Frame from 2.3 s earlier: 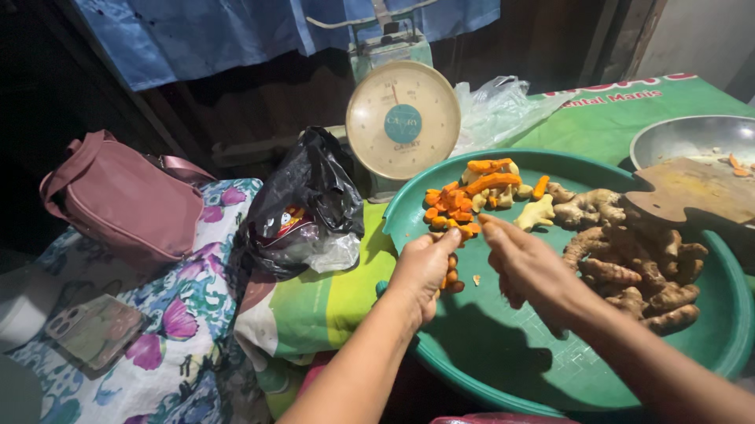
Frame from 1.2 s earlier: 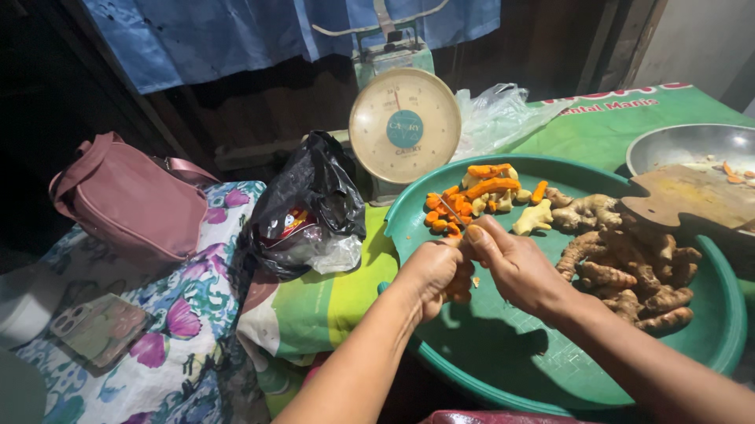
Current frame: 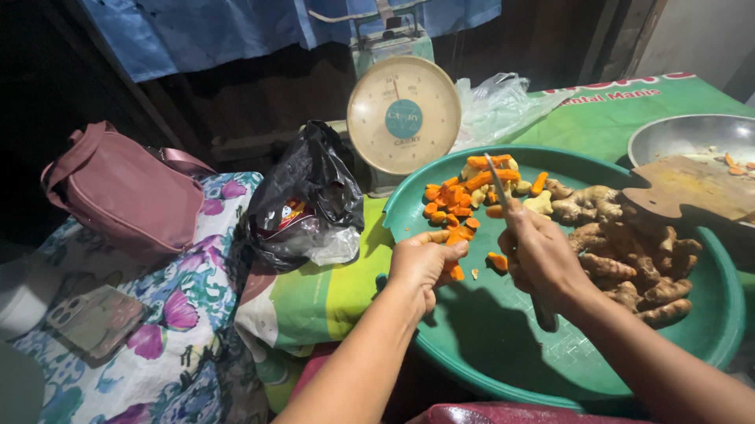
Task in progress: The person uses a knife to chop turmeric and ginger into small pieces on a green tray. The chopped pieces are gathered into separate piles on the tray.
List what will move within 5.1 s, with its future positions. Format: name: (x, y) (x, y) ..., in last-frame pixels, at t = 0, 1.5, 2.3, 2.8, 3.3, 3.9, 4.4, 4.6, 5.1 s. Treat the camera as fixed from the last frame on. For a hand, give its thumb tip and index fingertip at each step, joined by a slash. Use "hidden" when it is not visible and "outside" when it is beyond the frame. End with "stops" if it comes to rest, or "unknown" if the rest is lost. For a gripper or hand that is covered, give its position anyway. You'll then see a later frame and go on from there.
small kitchen knife: (517, 236) (512, 270) (493, 273) (495, 274) (508, 286) (494, 277) (497, 275) (502, 278) (496, 278)
short peeled turmeric piece: (455, 252) (466, 261) (467, 265) (469, 276) (464, 262) (461, 262) (469, 266) (461, 258) (455, 252)
left hand: (466, 245)/(458, 236) (468, 257)/(468, 250) (461, 265)/(468, 262) (471, 270)/(479, 266) (467, 261)/(464, 250) (464, 260)/(468, 251) (474, 275)/(473, 271) (468, 255)/(469, 248) (454, 249)/(451, 247)
right hand: (516, 205)/(490, 218) (502, 226)/(486, 249) (476, 239)/(471, 242) (469, 237)/(469, 260) (484, 240)/(486, 265) (471, 246)/(467, 248) (475, 237)/(474, 262) (481, 238)/(481, 258) (471, 238)/(461, 235)

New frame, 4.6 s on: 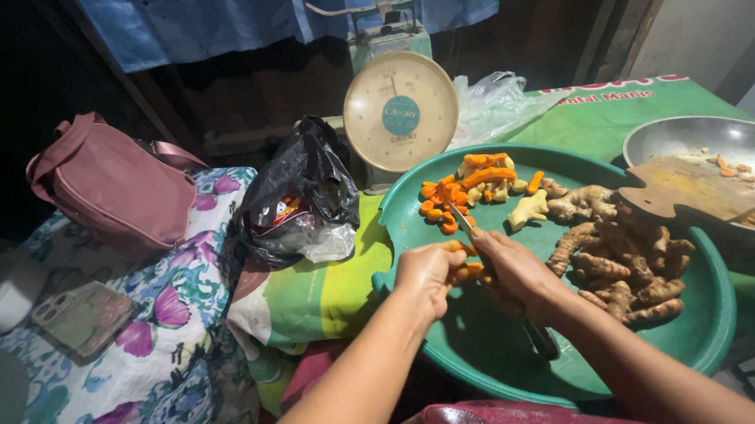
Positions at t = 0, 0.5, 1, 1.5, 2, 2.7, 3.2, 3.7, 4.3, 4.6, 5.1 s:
small kitchen knife: (498, 273) (492, 272) (487, 259) (503, 269) (526, 283) (476, 203) (467, 208) (476, 242) (540, 245) (506, 183) (510, 228)
long peeled turmeric root: (488, 174) (488, 174) (488, 174) (488, 174) (488, 174) (488, 174) (488, 174) (488, 174) (488, 174) (478, 177) (461, 208)
pile of chopped turmeric: (445, 201) (445, 201) (445, 201) (445, 201) (445, 201) (445, 197) (449, 210) (472, 271) (480, 306) stops
left hand: (465, 250)/(466, 243) (450, 244)/(448, 242) (460, 256)/(467, 250) (455, 246)/(454, 234) (469, 279)/(442, 241) (442, 202)/(433, 178) (445, 201)/(441, 193) (459, 255)/(452, 232) (449, 257)/(449, 239) (439, 263)/(440, 241) (442, 230)/(436, 248)
right hand: (478, 233)/(477, 253) (468, 232)/(457, 230) (473, 227)/(474, 248) (477, 232)/(476, 251) (496, 262)/(494, 267) (454, 198)/(449, 178) (441, 202)/(445, 199) (457, 239)/(458, 233) (498, 219)/(490, 220) (492, 182)/(479, 157) (473, 227)/(487, 238)

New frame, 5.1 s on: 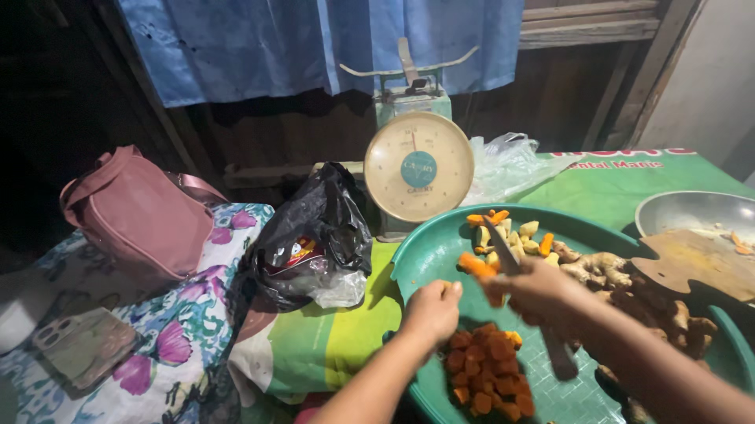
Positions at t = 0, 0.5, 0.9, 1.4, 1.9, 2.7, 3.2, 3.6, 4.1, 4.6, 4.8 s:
small kitchen knife: (526, 292) (552, 337) (516, 341) (518, 353) (536, 365) (515, 351) (528, 355) (543, 369) (521, 354) (528, 356) (538, 362)
long peeled turmeric root: (479, 269) (468, 287) (483, 303) (477, 326) (471, 317) (481, 319) (488, 335) (481, 330) (475, 320) (490, 332) (490, 333)
left hand: (458, 287)/(451, 304) (469, 294)/(462, 298) (482, 306)/(485, 308) (486, 327)/(494, 330) (474, 317)/(480, 317) (492, 318)/(492, 319) (504, 343)/(500, 344) (482, 333)/(481, 327) (488, 329)/(485, 318) (507, 357)/(501, 346) (495, 340)/(492, 333)
right hand: (489, 287)/(503, 300) (539, 282)/(509, 294) (495, 313)/(501, 280) (491, 312)/(489, 319) (519, 313)/(514, 355) (497, 316)/(490, 311) (506, 303)/(508, 347) (518, 312)/(517, 356) (497, 320)/(493, 315) (503, 311)/(496, 341) (519, 309)/(531, 362)

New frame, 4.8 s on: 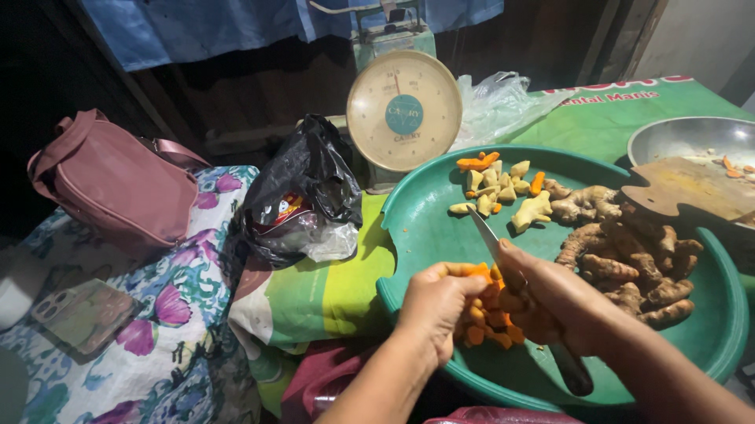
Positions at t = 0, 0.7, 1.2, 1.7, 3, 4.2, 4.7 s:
small kitchen knife: (524, 297) (528, 303) (546, 308) (515, 298) (536, 301) (498, 345) (485, 340)
long peeled turmeric root: (475, 273) (471, 272) (471, 271) (468, 265) (467, 275) (399, 241) (380, 220)
left hand: (481, 280)/(478, 273) (470, 277)/(468, 268) (473, 272)/(471, 271) (471, 275)/(468, 267) (472, 281)/(471, 270) (409, 240)/(401, 230) (389, 217)/(382, 204)
right hand: (505, 246)/(517, 297) (494, 267)/(489, 291) (502, 257)/(498, 277) (493, 274)/(486, 257) (513, 244)/(510, 292) (487, 408)/(485, 369) (469, 377)/(459, 354)

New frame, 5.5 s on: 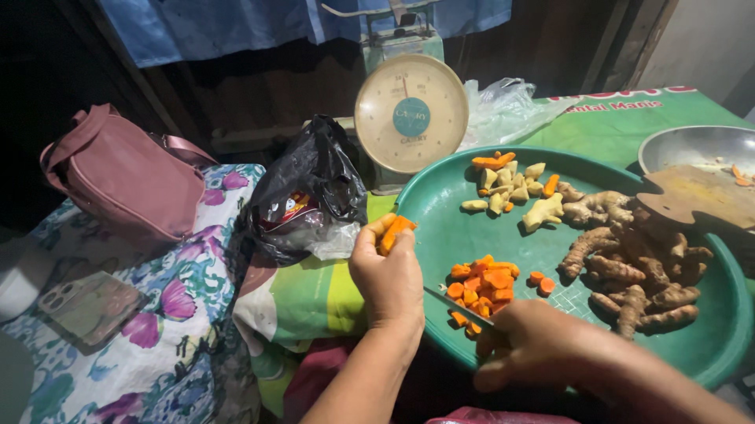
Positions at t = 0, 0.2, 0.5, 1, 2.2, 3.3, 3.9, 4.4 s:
small kitchen knife: (498, 330) (541, 305) (523, 251) (511, 254) (514, 259) (514, 259) (524, 274) (576, 270)
long peeled turmeric root: (396, 232) (432, 248) (449, 249) (451, 254) (445, 261) (445, 261) (466, 287) (479, 263)
dial kitchen scale: (410, 117) (410, 117) (410, 117) (410, 117) (405, 109) (398, 99) (402, 119) (402, 119)
left hand: (406, 228)/(397, 217) (441, 252)/(430, 237) (444, 251)/(443, 236) (444, 230)/(441, 222) (416, 159)/(387, 139) (401, 155)/(396, 145) (458, 283)/(453, 278) (472, 279)/(468, 259)
right hand: (480, 374)/(486, 363) (500, 303)/(506, 292) (506, 253)/(516, 242) (483, 240)/(486, 227) (416, 159)/(418, 154) (424, 165)/(427, 159) (524, 282)/(531, 263) (587, 310)/(582, 297)

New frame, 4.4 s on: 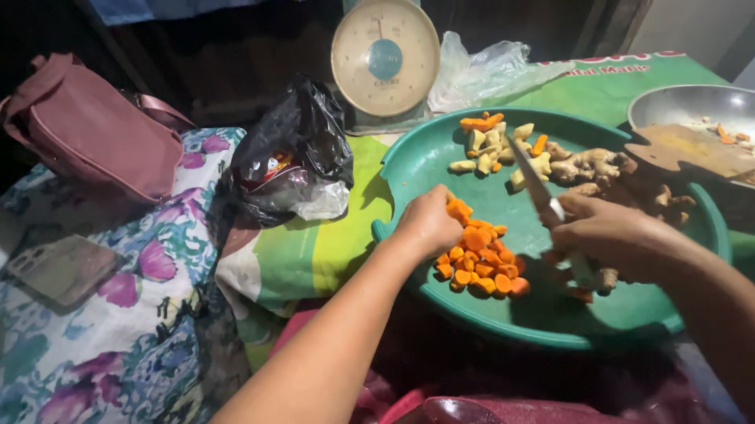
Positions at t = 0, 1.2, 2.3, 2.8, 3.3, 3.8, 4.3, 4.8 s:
small kitchen knife: (550, 212) (520, 228) (481, 162) (502, 181) (473, 202) (462, 199) (470, 202) (470, 198)
long peeled turmeric root: (458, 212) (466, 220) (433, 193) (432, 181) (429, 175) (425, 184) (447, 196) (422, 183)
left hand: (449, 221)/(446, 203) (461, 246)/(450, 210) (441, 207)/(428, 181) (431, 180)/(433, 178) (423, 182)/(429, 176) (437, 187)/(438, 182) (449, 195)/(451, 188) (428, 190)/(424, 183)
right hand: (558, 245)/(554, 235) (504, 241)/(513, 244) (479, 166)/(475, 172) (486, 162)/(481, 143) (454, 185)/(451, 163) (448, 182)/(448, 177) (458, 177)/(465, 201) (461, 179)/(473, 211)

